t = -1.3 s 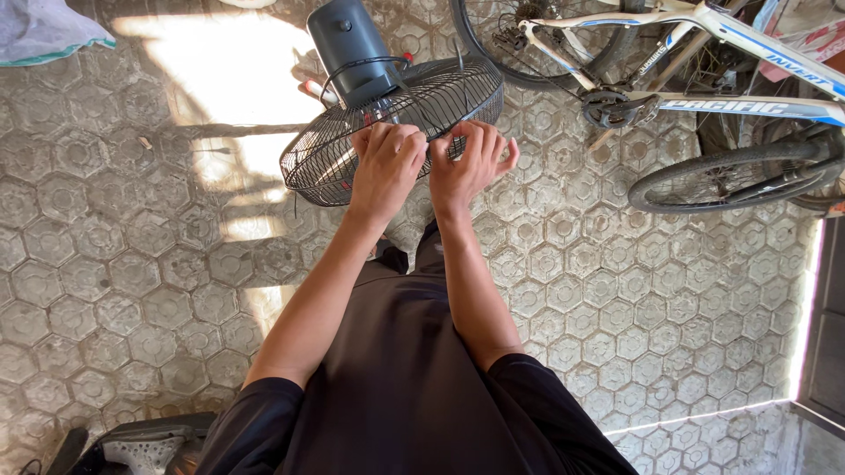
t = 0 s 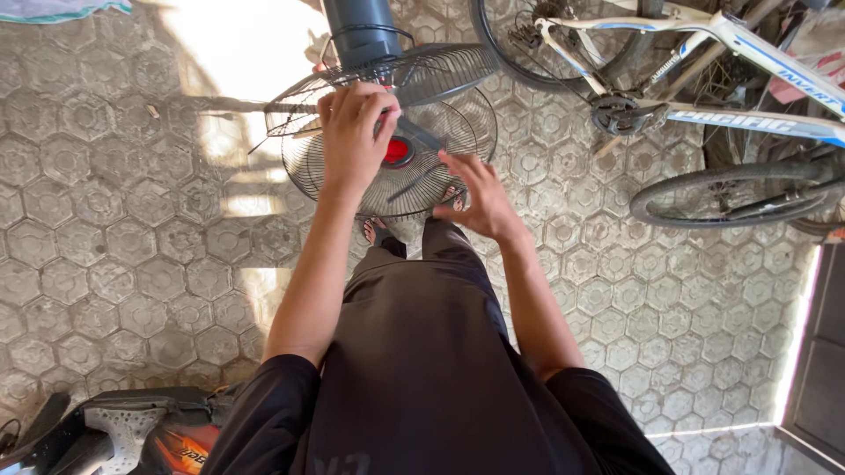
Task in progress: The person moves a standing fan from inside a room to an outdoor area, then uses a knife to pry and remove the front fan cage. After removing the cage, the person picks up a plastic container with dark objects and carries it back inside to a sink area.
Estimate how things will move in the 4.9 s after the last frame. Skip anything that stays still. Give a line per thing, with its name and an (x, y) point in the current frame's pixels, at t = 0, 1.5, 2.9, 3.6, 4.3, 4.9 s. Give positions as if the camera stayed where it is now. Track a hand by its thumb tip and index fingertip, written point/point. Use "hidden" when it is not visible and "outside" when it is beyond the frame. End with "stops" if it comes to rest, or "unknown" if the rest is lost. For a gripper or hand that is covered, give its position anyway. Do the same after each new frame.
round wire front fan cage: (393, 152) (359, 176) (379, 154) (373, 154) (372, 156) (391, 154)
thin black tie: (264, 140) (264, 140) hidden hidden (340, 136) (322, 129)
left hand: (397, 111)/(391, 107) (217, 199)/(167, 155) (309, 150)/(297, 150) (302, 143)/(301, 149) stops
right hand: (443, 206)/(443, 153) (315, 205)/(311, 197) (297, 129)/(296, 133) (310, 120)/(313, 118) (259, 116)/(263, 119) (256, 105)/(258, 106)

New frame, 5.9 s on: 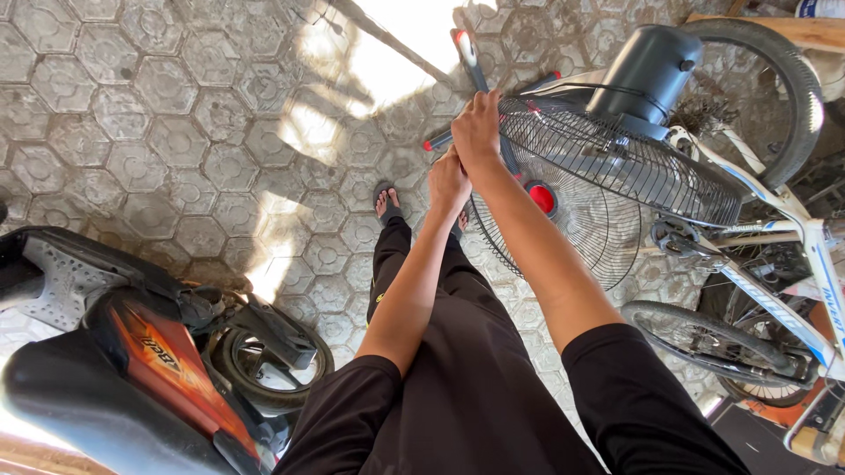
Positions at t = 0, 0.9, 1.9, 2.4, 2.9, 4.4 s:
round wire front fan cage: (544, 201) (551, 206) (586, 232) (625, 235) (650, 244) (645, 231)
standing fan: (631, 116) (629, 151) stops
thin black tie: (425, 122) (355, 106) (355, 106) (355, 106) (355, 106) hidden
left hand: (470, 155)/(463, 151) (470, 155)/(462, 159) (628, 258)/(610, 237) (632, 252)/(637, 239) (613, 262)/(619, 252) (648, 235)/(656, 212)
right hand: (463, 127)/(471, 117) (415, 89)/(439, 24) (561, 293)/(569, 278) (621, 313)/(617, 314) (672, 248)/(678, 226) (648, 171)/(652, 150)

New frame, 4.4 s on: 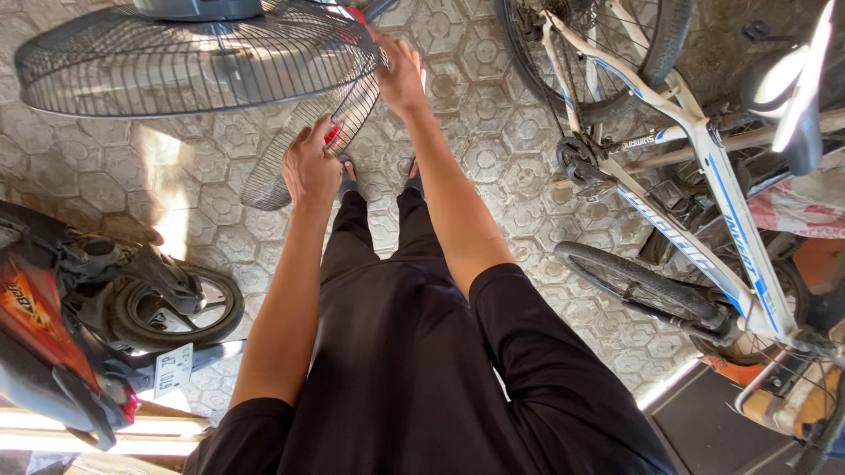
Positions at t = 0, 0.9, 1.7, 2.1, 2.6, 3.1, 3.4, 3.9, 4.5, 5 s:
round wire front fan cage: (314, 142) (277, 155) (286, 182) (276, 175) (285, 167) (274, 162) (278, 161) (286, 166) (280, 162) (278, 160)
thin black tie: hidden (398, 60) (394, 86) (401, 75) (393, 79) (383, 75) (385, 81) (382, 101) (388, 81) (390, 85)
left hand: (322, 148)/(328, 116) (331, 117)/(322, 122) (320, 148)/(313, 148) (323, 147)/(317, 145) (322, 148)/(315, 149) (324, 148)/(314, 151) (317, 150)/(309, 149) (318, 147)/(310, 145) (319, 150)/(310, 150) (312, 151)/(307, 149)
right hand: (381, 67)/(376, 37) (416, 57)/(420, 58) (400, 90)/(416, 61) (403, 84)/(410, 50) (382, 73)/(383, 61) (379, 76)/(380, 65) (383, 74)/(387, 70) (382, 95)/(386, 90) (380, 76)/(381, 72) (383, 70)/(381, 71)

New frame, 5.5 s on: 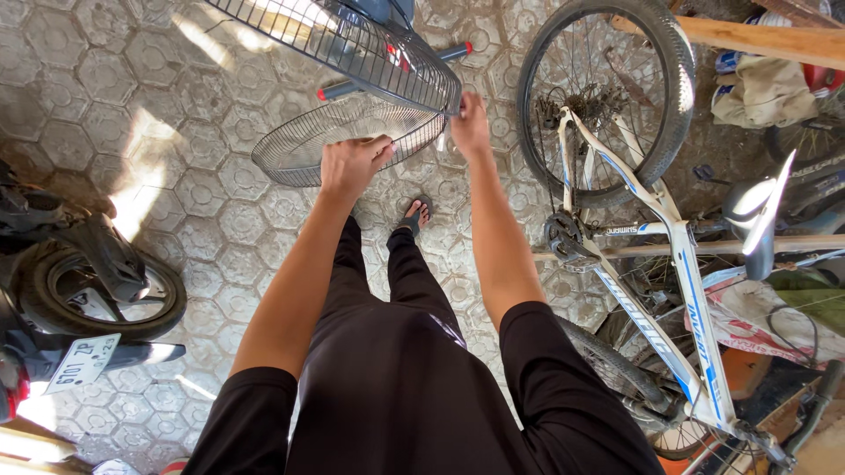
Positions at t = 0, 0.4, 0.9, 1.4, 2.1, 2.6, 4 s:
round wire front fan cage: (346, 140) (366, 152) (340, 153) (346, 182) (268, 238) (66, 226) outside
thin black tie: (453, 115) (459, 119) hidden hidden (403, 157) (262, 149) hidden
left hand: (391, 147)/(381, 148) (390, 148)/(379, 146) (388, 168)/(379, 165) (378, 179)/(375, 172) (293, 197)/(287, 190) (118, 181)/(117, 177) outside
right hand: (454, 109)/(460, 91) (467, 94)/(459, 102) (445, 115)/(439, 112) (442, 166)/(433, 142) (420, 153)/(421, 151) (248, 146)/(247, 140) outside

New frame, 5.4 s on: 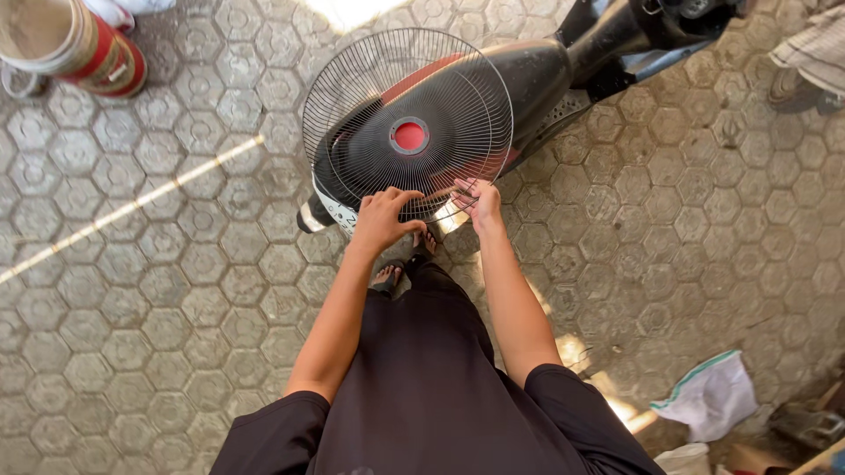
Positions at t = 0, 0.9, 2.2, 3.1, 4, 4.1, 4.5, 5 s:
round wire front fan cage: (408, 132) (414, 122) (555, 204) hidden hidden hidden hidden hidden
left hand: (422, 226)/(417, 197) (416, 204)/(401, 181) (656, 403)/(637, 385) outside outside outside outside outside
right hand: (476, 189)/(467, 178) (441, 193)/(439, 172) (655, 424)/(632, 442) outside outside outside outside outside

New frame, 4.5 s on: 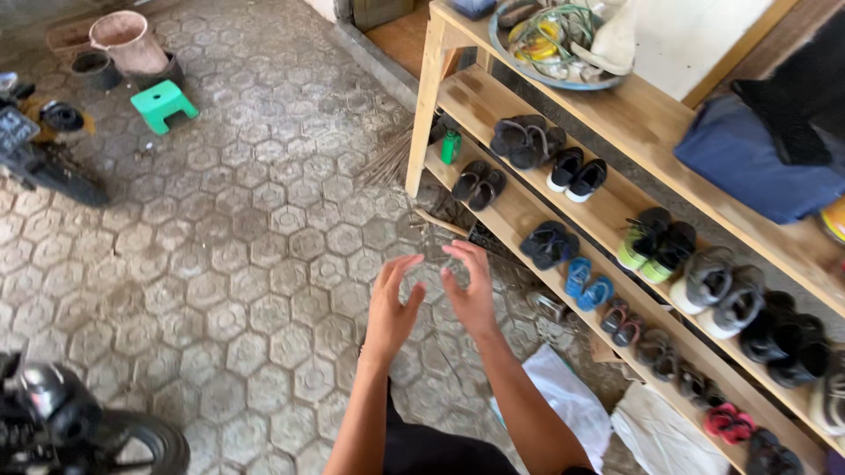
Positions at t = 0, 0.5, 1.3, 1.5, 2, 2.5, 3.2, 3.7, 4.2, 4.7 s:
clear plastic container with dark cloths: (471, 7) (471, 7) outside outside outside outside outside outside outside outside
left hand: (421, 285)/(419, 256) (387, 104)/(388, 78) outside outside outside outside outside outside outside outside
right hand: (444, 269)/(447, 248) (413, 104)/(430, 76) (466, 0)/outside outside outside outside outside outside outside outside

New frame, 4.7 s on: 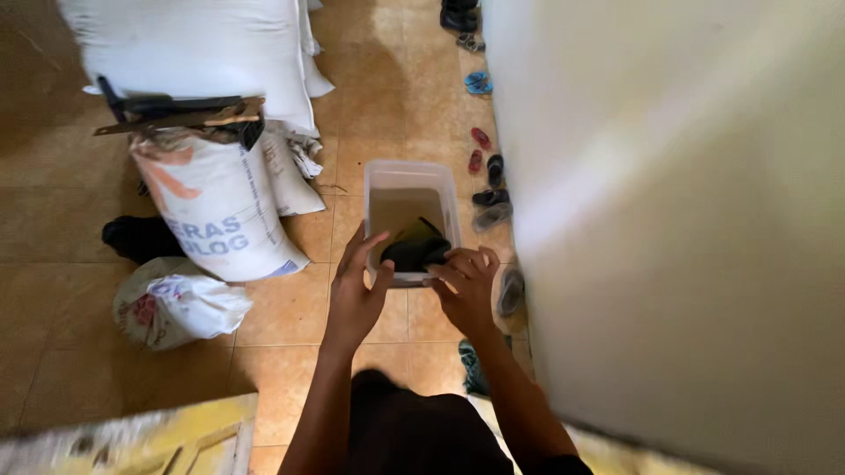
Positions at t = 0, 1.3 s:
clear plastic container with dark cloths: (411, 222) outside
left hand: (389, 264)/(383, 233) outside
right hand: (426, 279)/(430, 269) outside

